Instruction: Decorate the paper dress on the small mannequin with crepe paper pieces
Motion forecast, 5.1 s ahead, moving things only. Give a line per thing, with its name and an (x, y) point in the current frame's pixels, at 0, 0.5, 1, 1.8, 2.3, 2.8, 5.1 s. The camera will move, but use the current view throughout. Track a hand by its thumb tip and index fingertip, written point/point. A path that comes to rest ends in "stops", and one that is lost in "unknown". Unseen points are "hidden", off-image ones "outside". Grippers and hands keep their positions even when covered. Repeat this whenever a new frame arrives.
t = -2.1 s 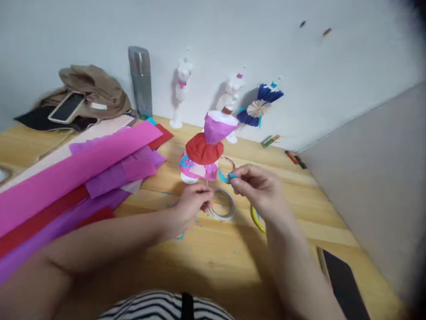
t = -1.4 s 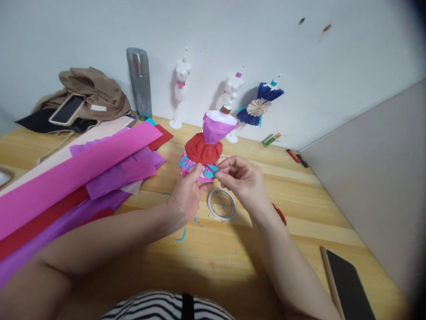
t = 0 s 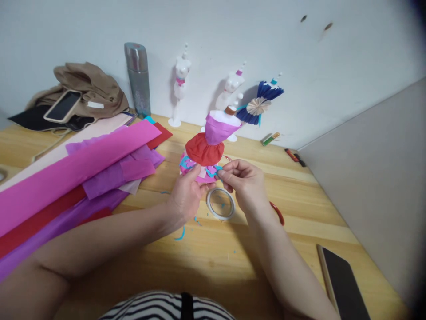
left hand: (201, 162)/(209, 163) (202, 163)/(209, 164) (203, 164)/(212, 163) (200, 164)/(212, 162) (202, 164)/(214, 166) (214, 170)/(211, 166) unknown
right hand: (213, 171)/(223, 172) (214, 170)/(224, 172) (214, 171)/(222, 172) (221, 177)/(217, 179) (213, 185)/(201, 177) (223, 172)/(219, 174) (201, 203)/(202, 213)

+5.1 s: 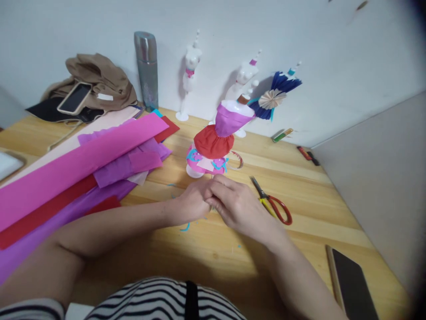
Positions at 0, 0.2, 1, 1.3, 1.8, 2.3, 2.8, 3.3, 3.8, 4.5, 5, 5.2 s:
right hand: (209, 195)/(209, 205) (231, 173)/(233, 180) (234, 163)/(237, 148) (228, 159)/(239, 138) (225, 157)/(232, 137) (225, 156)/(229, 140) (232, 157)/(240, 139) (223, 163)/(227, 158) (218, 163)/(223, 162) (223, 163)/(224, 167) stops

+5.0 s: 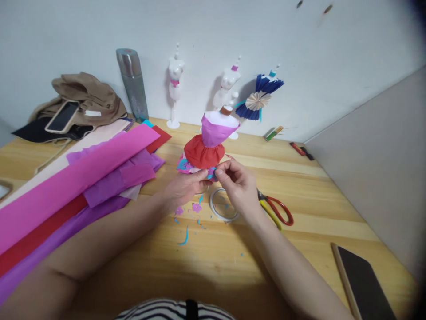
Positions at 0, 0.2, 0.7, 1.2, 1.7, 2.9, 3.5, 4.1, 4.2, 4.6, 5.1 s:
right hand: (214, 170)/(217, 175) (213, 168)/(216, 175) (214, 171)/(217, 176) (214, 170)/(215, 174) (211, 170)/(220, 171) (219, 171)/(215, 173) (215, 177)/(204, 171) (219, 173)/(211, 168) (221, 171)/(214, 167) (219, 171)/(212, 170) (215, 174)/(210, 166)

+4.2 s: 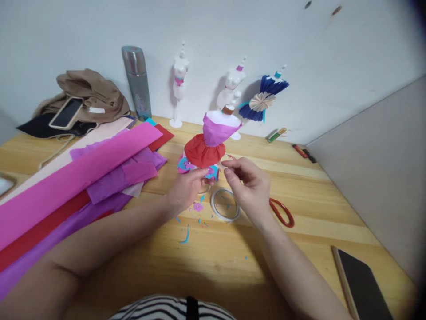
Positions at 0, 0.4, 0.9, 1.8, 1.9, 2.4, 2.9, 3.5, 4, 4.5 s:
right hand: (224, 170)/(217, 167) (222, 171)/(214, 170) (217, 173)/(213, 166) (218, 170)/(216, 170) (216, 172)/(215, 172) (215, 173)/(214, 173) (215, 173)/(213, 173) (213, 177)/(217, 179) (212, 180)/(219, 183) (213, 176)/(218, 180)

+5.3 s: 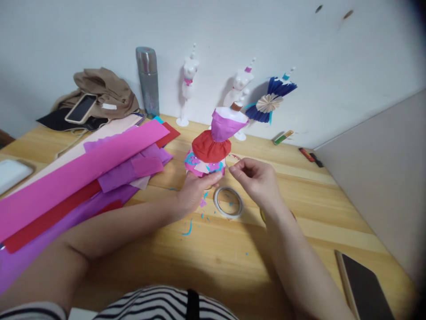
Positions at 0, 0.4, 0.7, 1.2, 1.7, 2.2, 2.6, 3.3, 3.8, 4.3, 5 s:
left hand: (222, 170)/(219, 168) (227, 184)/(223, 182) (229, 196)/(223, 202) (235, 241)/(214, 233) (235, 252)/(211, 242) (241, 280)/(216, 255) (221, 265)/(202, 241) (208, 305)/(194, 269) (216, 235)/(201, 225) (219, 223)/(207, 223) (220, 220)/(214, 217)
right hand: (226, 166)/(237, 176) (224, 172)/(229, 178) (236, 162)/(234, 181) (240, 157)/(240, 184) (235, 191)/(241, 205) (243, 189)/(243, 205) (226, 200)/(230, 214) (221, 197)/(228, 214) (231, 189)/(230, 197) (237, 216)/(236, 220) (222, 222)/(228, 228)

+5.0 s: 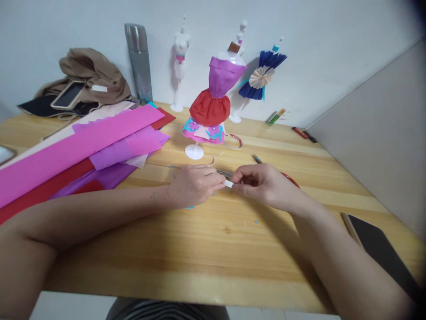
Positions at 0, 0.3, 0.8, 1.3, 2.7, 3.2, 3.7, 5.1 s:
white tape roll: (226, 179) (225, 180) (227, 176) (229, 171) (237, 162) (235, 160) (233, 163) (232, 161)
scissors with red and yellow handles: (281, 173) (281, 173) (281, 173) (281, 173) (281, 173) (281, 173) (281, 173) (271, 176)
left hand: (225, 183)/(218, 186) (228, 191)/(223, 189) (222, 180)/(216, 184) (221, 172)/(216, 180) (220, 166)/(215, 174) (218, 169)/(223, 159) (218, 170)/(220, 175) (221, 163)/(222, 172)
right hand: (228, 185)/(234, 192) (225, 186)/(233, 193) (228, 183)/(233, 188) (230, 178)/(234, 182) (243, 165)/(241, 165) (243, 166)/(242, 167) (238, 170)/(239, 172) (273, 180)/(267, 173)

